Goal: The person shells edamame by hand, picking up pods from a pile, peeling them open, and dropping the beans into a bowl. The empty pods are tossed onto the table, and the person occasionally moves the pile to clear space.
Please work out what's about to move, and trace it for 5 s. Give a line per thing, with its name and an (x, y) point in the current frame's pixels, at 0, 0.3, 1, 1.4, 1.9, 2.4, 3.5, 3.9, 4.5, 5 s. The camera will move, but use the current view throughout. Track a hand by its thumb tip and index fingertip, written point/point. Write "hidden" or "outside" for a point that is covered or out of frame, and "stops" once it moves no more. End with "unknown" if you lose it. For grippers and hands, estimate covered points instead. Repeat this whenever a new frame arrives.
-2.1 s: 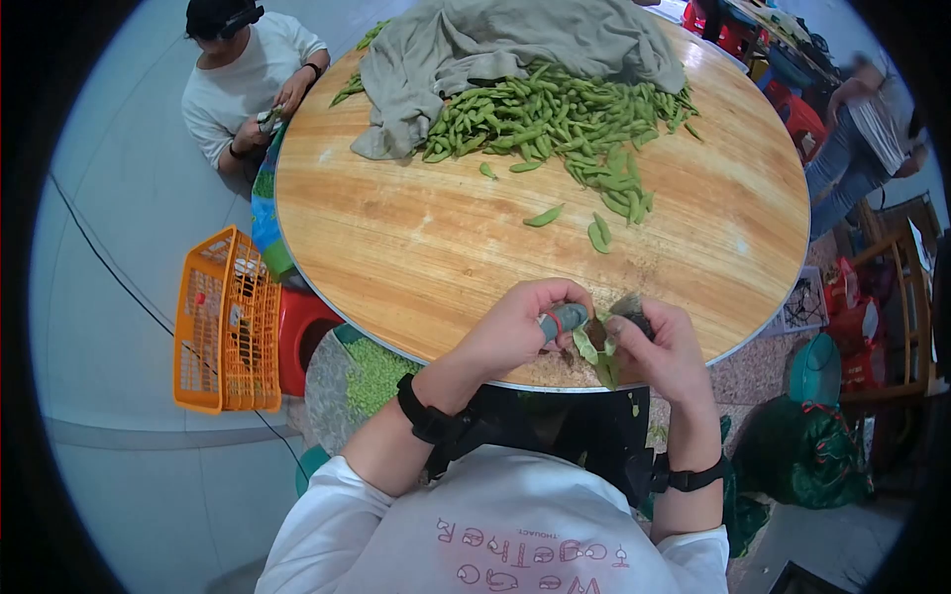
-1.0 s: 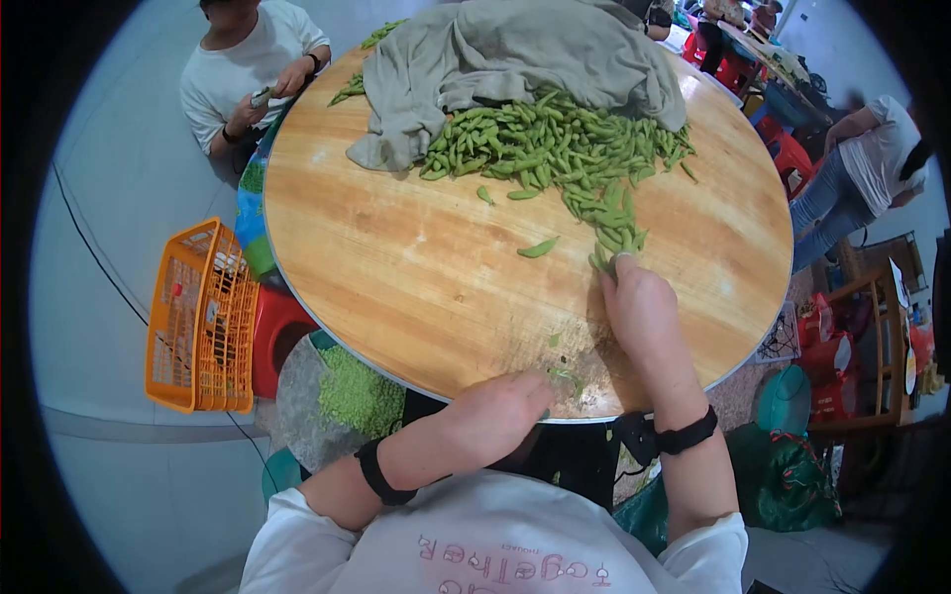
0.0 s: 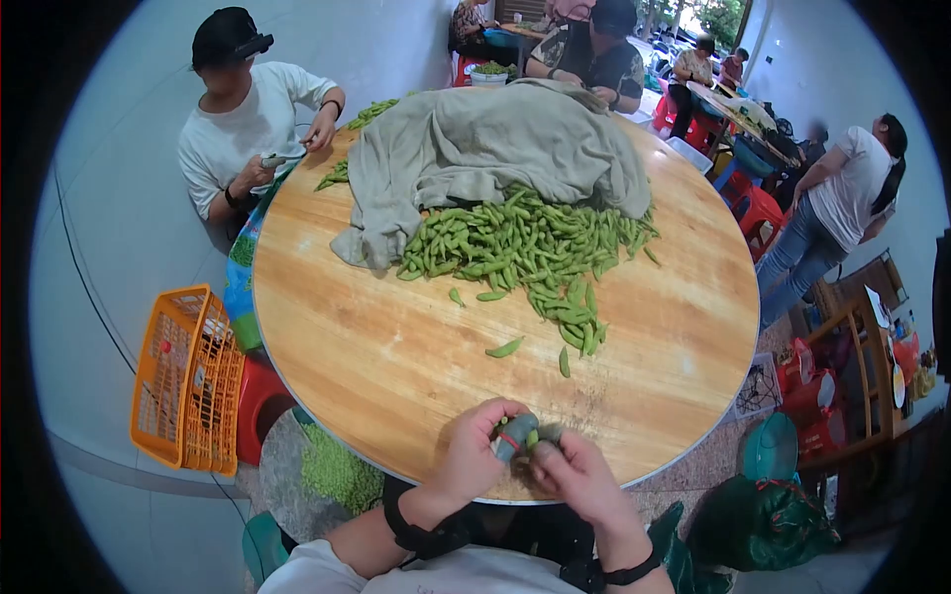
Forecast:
small black-handled knife: (562, 453) (548, 466) (563, 440) (566, 441) (571, 441) (575, 442) (576, 432) (576, 429) (515, 460) (534, 458)
green edamame pod: (532, 440) (524, 438) (529, 463) (529, 464) (545, 450) (547, 462) hidden hidden hidden hidden
short edamame pod: (456, 297) (456, 297) (456, 297) (456, 297) (456, 297) (456, 297) (456, 297) (456, 297) (402, 337) (468, 375)
small bunch of edamame pods: (578, 324) (578, 324) (578, 324) (578, 324) (578, 324) (578, 324) (514, 365) (503, 379) stops
handful of shelled beans: (505, 429) (498, 420) (510, 423) (516, 430) (516, 448) hidden hidden hidden hidden hidden
left hand: (529, 426)/(532, 417) (520, 427)/(524, 425) (539, 440)/(542, 423) (538, 446)/(551, 410) (535, 461)/(544, 425) (539, 467)/(551, 445) (314, 434)/(316, 413) (442, 413)/(455, 393) (393, 332)/(398, 323) (461, 365)/(468, 358)
right hand: (538, 448)/(533, 457) (540, 443)/(536, 463) (546, 439)/(542, 438) (559, 439)/(554, 440) (561, 442)/(556, 443) (555, 450)/(555, 449) (528, 353)/(539, 344) (555, 426)/(565, 420) (495, 458)/(502, 451) (522, 461)/(521, 465)

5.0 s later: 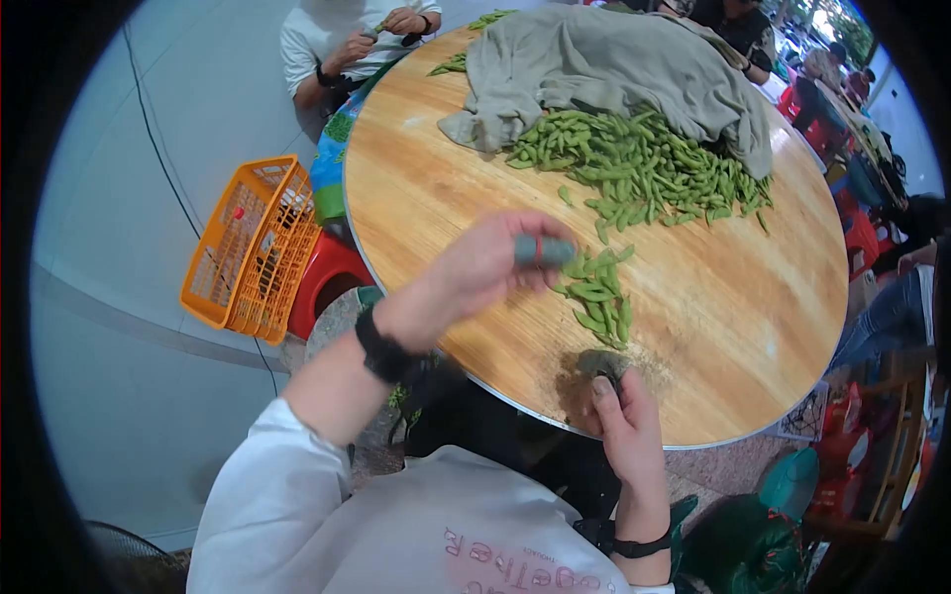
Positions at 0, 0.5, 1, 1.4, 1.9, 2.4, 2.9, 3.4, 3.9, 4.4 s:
small black-handled knife: (611, 382) (598, 410) (588, 425) (596, 426) (610, 404) (625, 402) (618, 411) (611, 419) (610, 409) (617, 402)
short edamame pod: (571, 264) (586, 380) (569, 401) (585, 392) (594, 385) (601, 379) (568, 446) hidden hidden hidden
green edamame pod: hidden hidden hidden hidden hidden hidden (619, 347) (597, 367) (578, 373) hidden
left hand: (565, 251)/(572, 248) (586, 360)/(592, 354) (568, 379)/(576, 376) (574, 369)/(584, 373) (586, 376)/(589, 362) (589, 376)/(599, 375) (565, 415)/(590, 406) (589, 361)/(601, 351) (591, 397)/(593, 380) (552, 339)/(571, 326)
right hand: (597, 380)/(594, 386) (603, 380)/(589, 393) (595, 397)/(578, 397) (599, 402)/(582, 404) (591, 395)/(599, 399) (605, 393)/(595, 408) (618, 361)/(634, 353) (616, 389)/(600, 402) (589, 398)/(582, 401) (611, 366)/(618, 363)

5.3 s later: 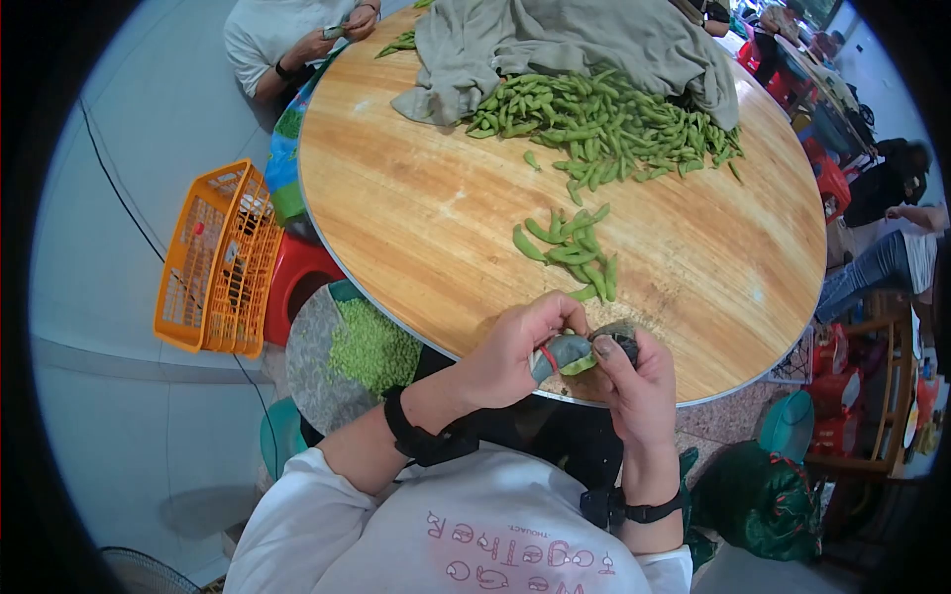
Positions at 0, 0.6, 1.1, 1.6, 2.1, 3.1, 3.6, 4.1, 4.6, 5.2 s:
small black-handled knife: (627, 350) hidden hidden (610, 377) hidden hidden hidden (660, 317) (619, 372) (610, 393)
green edamame pod: (580, 364) (568, 404) hidden hidden hidden hidden hidden hidden hidden hidden
green edamame pod: hidden (581, 313) (592, 345) (588, 337) (594, 326) hidden hidden hidden hidden hidden
green edamame pod: hidden hidden hidden hidden hidden hidden (601, 285) (623, 288) (598, 319) (589, 349)
handful of shelled beans: hidden hidden (543, 325) hidden hidden hidden hidden (565, 293) (562, 309) (558, 327)
left hand: (578, 354)/(585, 337) (531, 392)/(576, 371) (581, 334)/(589, 319) (575, 328)/(583, 310) (606, 348)/(606, 341) (569, 370)/(606, 350) (556, 306)/(561, 297) (605, 298)/(609, 257) (592, 315)/(597, 310) (592, 346)/(598, 347)
right hand: (602, 338)/(597, 346) (597, 325)/(612, 316) (608, 337)/(600, 358) (613, 350)/(601, 370) (610, 359)/(595, 357) (612, 337)/(609, 345) (608, 299)/(628, 297) (636, 305)/(645, 297) (625, 340)/(608, 360) (603, 363)/(589, 370)

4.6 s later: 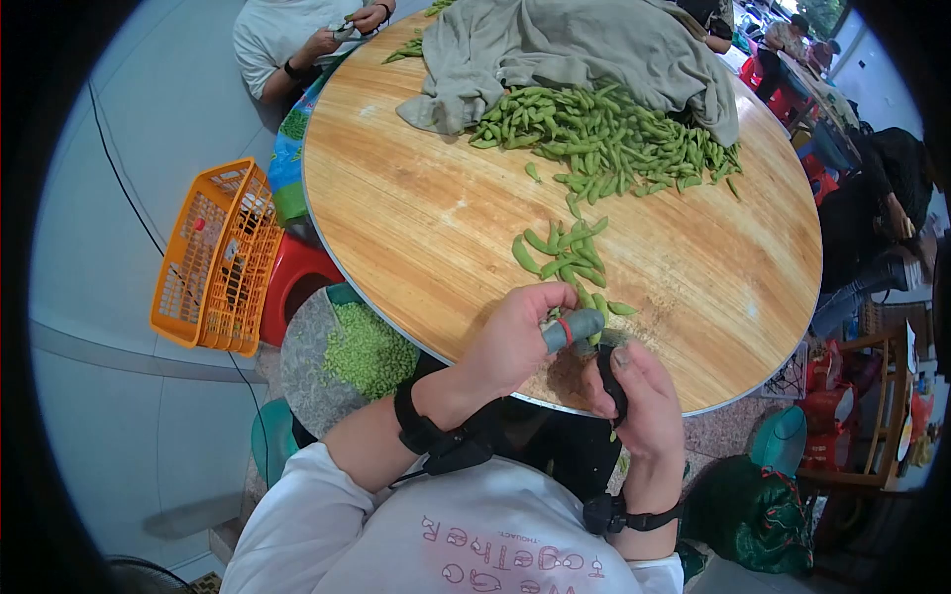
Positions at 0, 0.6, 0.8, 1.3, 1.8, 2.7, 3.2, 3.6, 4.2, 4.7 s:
small black-handled knife: (612, 382) (603, 402) (609, 396) (624, 381) (639, 366) (596, 404) stops
green edamame pod: (593, 330) (583, 359) (577, 343) (586, 360) (608, 331) hidden hidden hidden hidden hidden
green edamame pod: (621, 309) (621, 309) (621, 309) (621, 309) (621, 309) (621, 309) (621, 309) (621, 309) (602, 364) (591, 374)
handful of shelled beans: (558, 319) (553, 337) (552, 343) hidden hidden (533, 344) (557, 350) (555, 323) (555, 335) (554, 346)
left hand: (587, 325)/(592, 321) (587, 356)/(592, 357) (586, 374)/(588, 351) (574, 368)/(597, 340) (578, 325)/(598, 306) (572, 357)/(569, 345) (582, 357)/(584, 355) (578, 342)/(594, 324) (588, 358)/(598, 346) (586, 364)/(590, 351)
right hand: (619, 351)/(602, 370) (597, 373)/(583, 379) (591, 367)/(585, 372) (608, 366)/(595, 366) (619, 347)/(618, 337) (603, 377)/(583, 379) (593, 373)/(582, 377) (621, 336)/(621, 336) (612, 370)/(601, 373) (597, 370)/(585, 381)

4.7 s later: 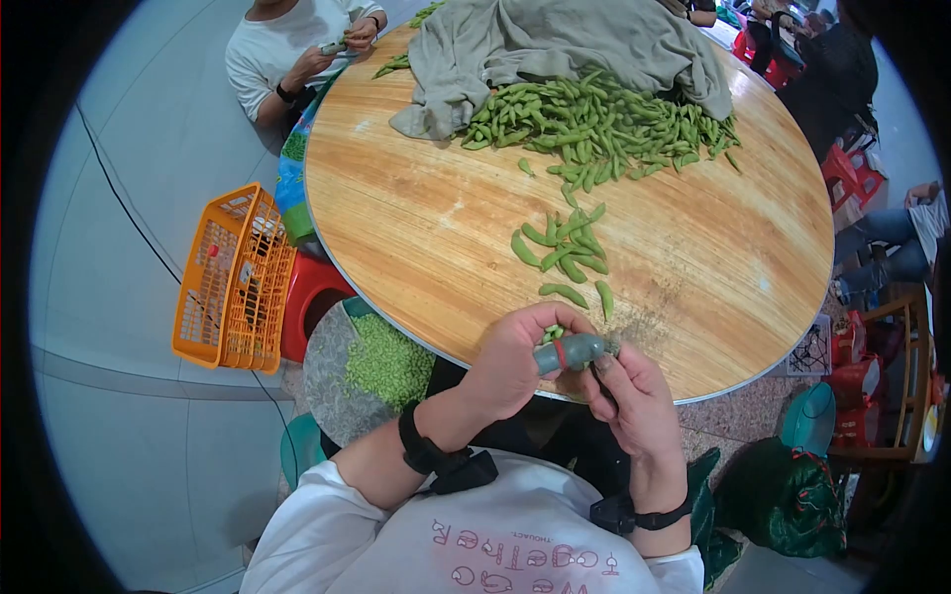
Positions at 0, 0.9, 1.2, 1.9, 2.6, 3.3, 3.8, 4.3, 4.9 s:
small black-handled knife: (603, 386) (613, 348) (616, 336) (597, 379) (609, 375) (598, 364) hidden hidden (634, 343)
green edamame pod: (594, 361) (560, 384) (560, 384) hidden hidden hidden hidden hidden hidden
curved edamame pod: (563, 293) (558, 292) (573, 308) (573, 300) (573, 332) (582, 321) (587, 300) hidden hidden
handful of shelled beans: (551, 334) hidden hidden (537, 319) hidden hidden hidden hidden hidden
left hand: (585, 350)/(589, 337) (541, 345)/(564, 327) (563, 349)/(578, 318) (577, 320)/(567, 322) (568, 314)/(577, 324) (575, 306)/(583, 310) (583, 317)/(588, 308) (563, 353)/(576, 334) (589, 325)/(595, 311)
right hand: (600, 356)/(588, 369) (574, 310)/(592, 305) (595, 323)/(599, 328) (598, 345)/(580, 365) (605, 343)/(589, 353) (597, 335)/(583, 343) (595, 325)/(590, 339) (605, 350)/(606, 321) (607, 334)/(604, 344)

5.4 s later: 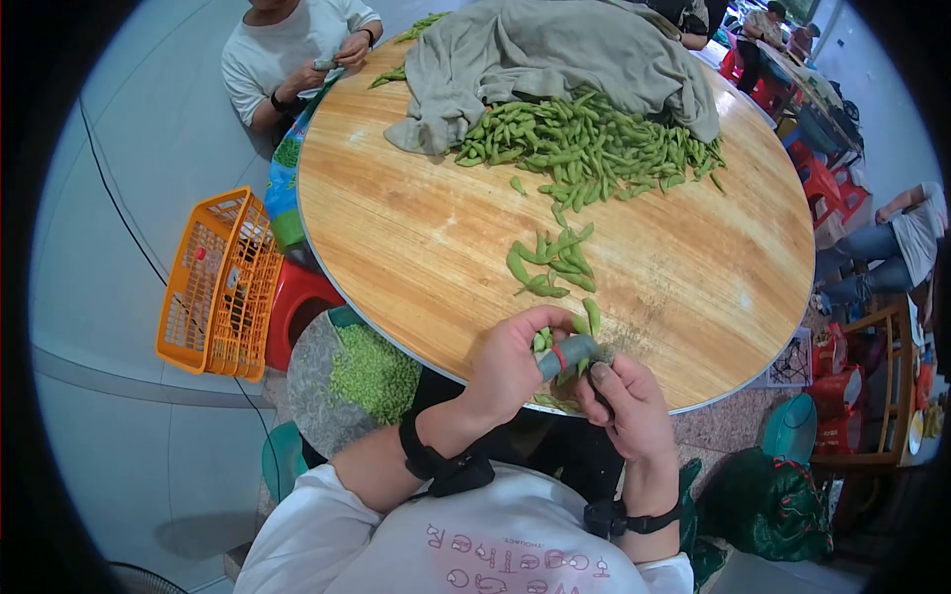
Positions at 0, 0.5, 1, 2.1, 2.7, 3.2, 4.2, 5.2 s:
small black-handled knife: (600, 395) (607, 370) (579, 305) (580, 391) hidden hidden (594, 335) hidden
green edamame pod: (580, 334) (572, 326) (561, 370) hidden hidden hidden hidden hidden
green edamame pod: hidden hidden hidden (579, 357) (554, 311) hidden hidden hidden
handful of shelled beans: (541, 342) (542, 340) (503, 314) hidden (524, 320) hidden hidden (529, 332)
left hand: (572, 341)/(577, 331) (578, 351)/(577, 340) (495, 314)/(504, 291) (564, 349)/(567, 343) (552, 330)/(552, 308) (514, 321)/(525, 301) (490, 306)/(493, 284) (562, 339)/(565, 329)
right hand: (597, 369)/(584, 378) (587, 357)/(577, 359) (566, 302)/(579, 295) (576, 358)/(561, 367) (572, 329)/(561, 340) (561, 318)/(568, 301) (564, 332)/(574, 320) (577, 354)/(572, 383)

